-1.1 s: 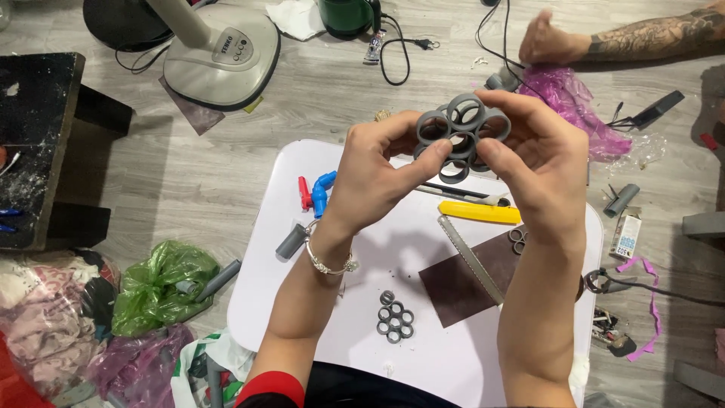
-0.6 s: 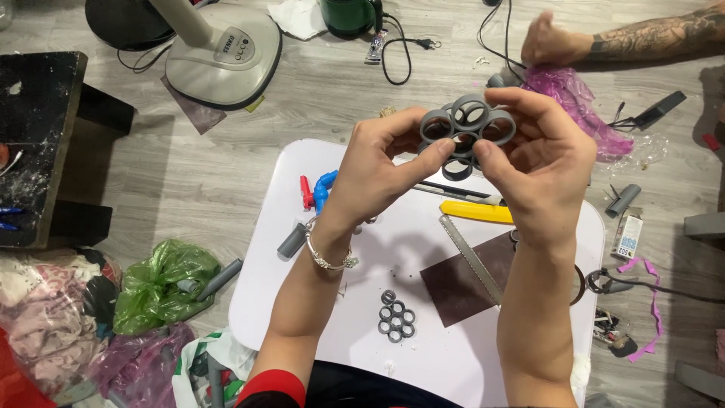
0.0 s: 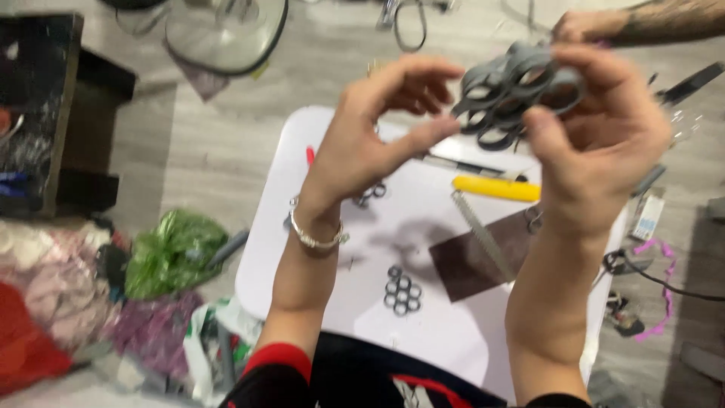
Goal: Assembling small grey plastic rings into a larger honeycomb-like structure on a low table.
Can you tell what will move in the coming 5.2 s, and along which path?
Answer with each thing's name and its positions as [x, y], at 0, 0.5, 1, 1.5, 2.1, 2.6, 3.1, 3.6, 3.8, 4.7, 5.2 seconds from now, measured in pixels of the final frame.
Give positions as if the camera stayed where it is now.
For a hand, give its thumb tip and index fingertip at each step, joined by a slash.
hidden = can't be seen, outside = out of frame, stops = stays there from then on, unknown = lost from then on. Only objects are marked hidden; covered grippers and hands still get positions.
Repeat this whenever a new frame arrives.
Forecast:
large grey honeycomb ring assembly: [515, 95] [521, 109] [523, 114] [526, 116] [596, 131] [638, 148] [600, 147] [520, 152] [523, 157] [505, 212] [471, 188]
small flower-shaped cluster of seven grey rings: [402, 296] [402, 296] [402, 296] [395, 268] [493, 182] [605, 188] [512, 111] [536, 86] [531, 104] [578, 168] hidden
left hand: [457, 122]/[460, 77] [393, 211]/[394, 189] [395, 308]/[401, 264] [405, 278]/[396, 259] [441, 178]/[454, 128] [457, 169]/[476, 164] [436, 131]/[414, 94] [485, 186]/[470, 120] [483, 186]/[463, 138] [456, 205]/[459, 175] [424, 174]/[437, 161]
right hand: [528, 99]/[559, 49] [550, 110]/[589, 69] [566, 110]/[573, 80] [573, 114]/[589, 84] [618, 152]/[656, 84] [668, 172]/[712, 101] [631, 167]/[667, 100] [539, 172]/[576, 115] [554, 184]/[581, 138] [591, 233]/[564, 173] [532, 166]/[528, 162]

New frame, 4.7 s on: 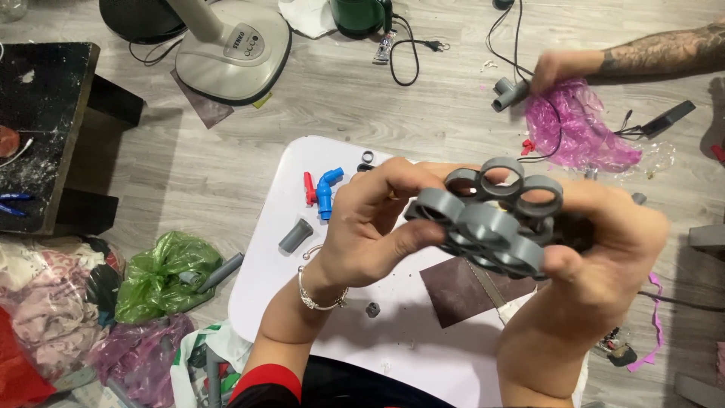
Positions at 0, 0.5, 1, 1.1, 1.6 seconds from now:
large grey honeycomb ring assembly: [480, 233] [449, 211] [439, 220] [431, 226] [446, 291]
small flower-shaped cluster of seven grey rings: [503, 193] [481, 155] [468, 189] [461, 195] [465, 266]
left hand: [434, 226]/[437, 199] [402, 198]/[416, 187] [396, 202]/[413, 189] [397, 209]/[410, 195] [409, 274]/[413, 271]
right hand: [556, 253]/[535, 200] [505, 193]/[501, 189] [495, 252]/[514, 197] [495, 239]/[501, 210] [505, 294]/[499, 261]

